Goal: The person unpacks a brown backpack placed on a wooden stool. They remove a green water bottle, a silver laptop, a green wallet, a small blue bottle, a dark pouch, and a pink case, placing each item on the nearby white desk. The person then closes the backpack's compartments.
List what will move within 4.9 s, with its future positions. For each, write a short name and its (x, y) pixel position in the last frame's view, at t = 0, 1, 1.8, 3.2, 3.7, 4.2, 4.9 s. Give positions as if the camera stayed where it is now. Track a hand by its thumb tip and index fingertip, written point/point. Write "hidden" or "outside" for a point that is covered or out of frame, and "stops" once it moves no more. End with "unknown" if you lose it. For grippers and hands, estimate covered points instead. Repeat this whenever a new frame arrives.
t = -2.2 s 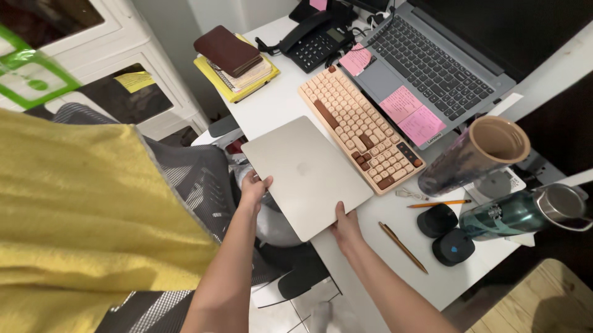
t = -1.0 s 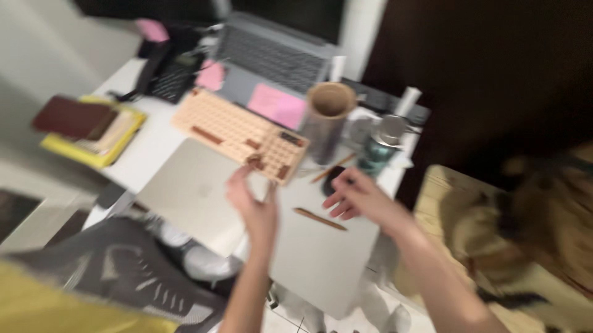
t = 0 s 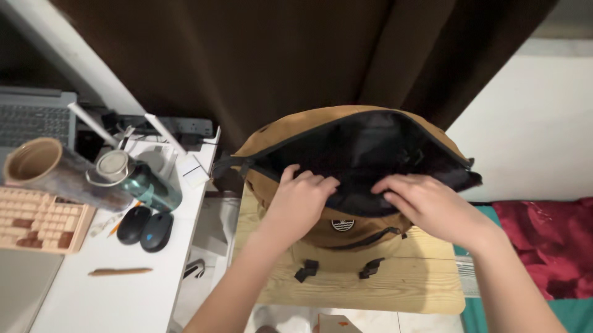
brown backpack: (350, 190) (354, 203) (359, 221) (346, 207) (345, 214) (348, 212) (343, 224)
left hand: (331, 196)/(333, 186) (312, 239)/(326, 229) (325, 240)/(327, 221) (327, 228)/(340, 196) (345, 221)/(348, 203) (350, 195)/(331, 192) (346, 251)/(339, 155)
right hand: (385, 197)/(378, 189) (402, 253)/(388, 237) (399, 272)/(386, 256) (385, 231)/(360, 205) (370, 208)/(370, 209) (357, 216)/(356, 216) (433, 220)/(422, 197)

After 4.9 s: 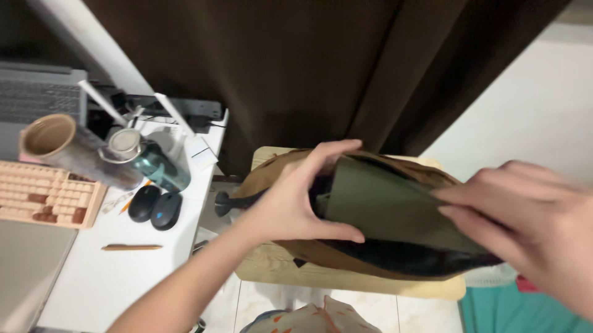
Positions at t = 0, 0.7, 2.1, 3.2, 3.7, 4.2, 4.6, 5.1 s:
brown backpack: (347, 217) (376, 186) (376, 186) (346, 196) (343, 200) (345, 181) (331, 184) (343, 179)
green wallet: (398, 208) outside (100, 280) (120, 267) stops
left hand: (364, 240)/(364, 146) (123, 272)/(86, 223) (96, 295)/(61, 330) (298, 189)/(300, 165) (312, 220)/(319, 210) (333, 139)/(325, 136) (393, 159)/(391, 154) (421, 153)/(407, 147)
right hand: (452, 216)/(442, 193) (197, 255)/(220, 176) (129, 299)/(99, 288) (400, 214)/(405, 176) (411, 207)/(416, 175) (410, 185)/(424, 178) (403, 180)/(406, 183) (303, 206)/(309, 205)

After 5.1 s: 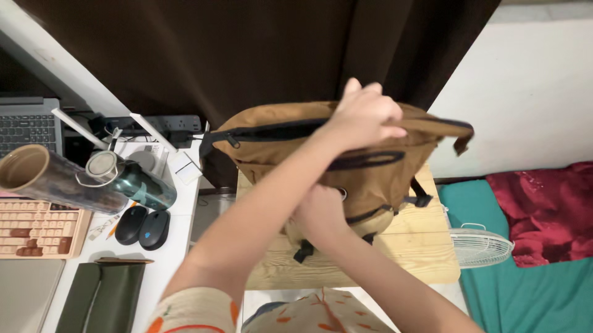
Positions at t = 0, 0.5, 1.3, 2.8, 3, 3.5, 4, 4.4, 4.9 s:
brown backpack: (335, 171) (344, 174) (346, 191) (336, 161) (330, 158) (337, 159) (332, 157) (328, 157) (328, 159)
left hand: (404, 136)/(390, 132) (318, 144)/(322, 138) (325, 188)/(324, 179) (288, 110)/(287, 101) (284, 106)/(280, 96) (354, 185)/(362, 148) (358, 174)/(367, 142) (334, 186)/(350, 150) (310, 163)/(341, 151)
right hand: (292, 204)/(298, 202) (365, 230)/(348, 213) (388, 272)/(346, 246) (405, 132)/(417, 137) (386, 174)/(405, 170) (377, 189)/(389, 190) (332, 208)/(340, 206) (310, 209)/(313, 198) (356, 240)/(351, 228)

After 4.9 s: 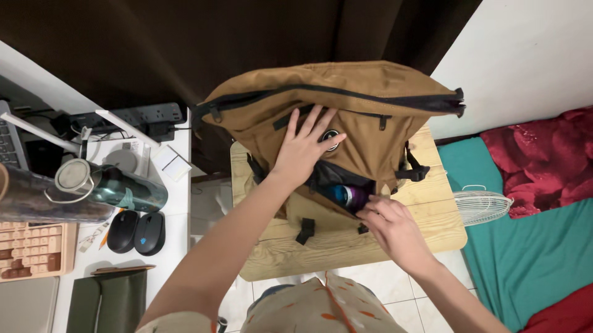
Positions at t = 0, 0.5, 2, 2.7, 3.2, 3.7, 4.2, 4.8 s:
brown backpack: (329, 143) (330, 144) (333, 145) (333, 145) (333, 145) (337, 149) stops
small purple bottle with blue cap: (347, 195) hidden (253, 205) (166, 260) (161, 247) stops
left hand: (311, 149)/(343, 133) (311, 173)/(330, 157) (278, 213)/(242, 188) (184, 257)/(150, 259) (269, 211)/(266, 194) (323, 192)/(339, 176) (313, 201)/(341, 177) (315, 202)/(340, 180)
right hand: (367, 226)/(361, 214) (341, 195)/(327, 189) (262, 230)/(232, 185) (204, 253)/(184, 238) (316, 184)/(311, 177) (372, 225)/(345, 217) (339, 207)/(334, 203) (314, 203)/(314, 198)

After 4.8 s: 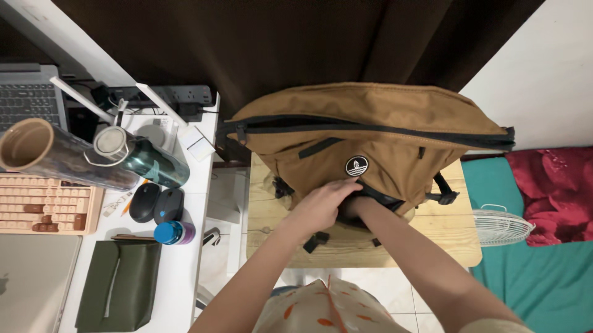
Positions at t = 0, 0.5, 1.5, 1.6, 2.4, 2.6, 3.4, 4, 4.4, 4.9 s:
brown backpack: (359, 157) (358, 147) (358, 147) (358, 147) (358, 147) (358, 147) (360, 142) (360, 136) (355, 137) (355, 131)
navy key holder with keys: hidden (373, 196) (168, 282) (168, 287) (168, 282) stops
left hand: (331, 205)/(359, 186) (353, 195)/(365, 172) (172, 289)/(169, 293) (171, 296)/(168, 300) (235, 232)/(232, 225) (310, 202)/(305, 197) (324, 180)/(321, 169) (321, 166)/(319, 154) (369, 191)/(368, 178) (366, 177)/(366, 164)
right hand: (328, 205)/(328, 200) (374, 208)/(371, 207) (164, 280)/(151, 282) (166, 277)/(156, 284) (287, 195)/(284, 189) (343, 184)/(346, 179) (337, 181)/(335, 174) (407, 184)/(419, 190) (376, 210)/(394, 207) (376, 206)/(390, 206)

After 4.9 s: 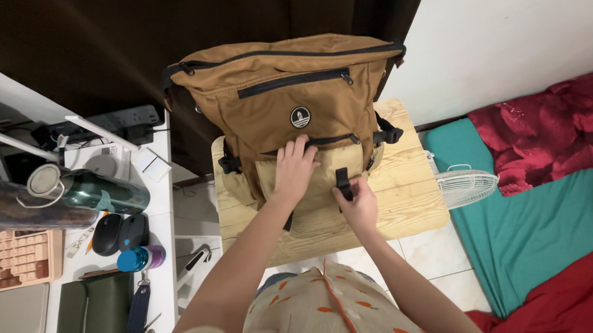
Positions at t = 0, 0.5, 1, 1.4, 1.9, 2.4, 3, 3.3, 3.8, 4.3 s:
left hand: (318, 165)/(314, 152) (313, 165)/(314, 148) (285, 178)/(274, 177) (291, 191)/(275, 197) (290, 188)/(278, 194) (288, 191)/(276, 197) (284, 192)/(275, 199) (278, 181)/(265, 177) (280, 136)/(273, 124) (269, 120)/(253, 90)
right hand: (335, 192)/(349, 189) (340, 193)/(355, 192) (316, 200)/(326, 195) (278, 207)/(293, 203) (281, 206)/(295, 203) (283, 206)/(295, 206) (328, 183)/(326, 193) (328, 168)/(330, 186) (317, 128)/(316, 134) (341, 174)/(338, 166)

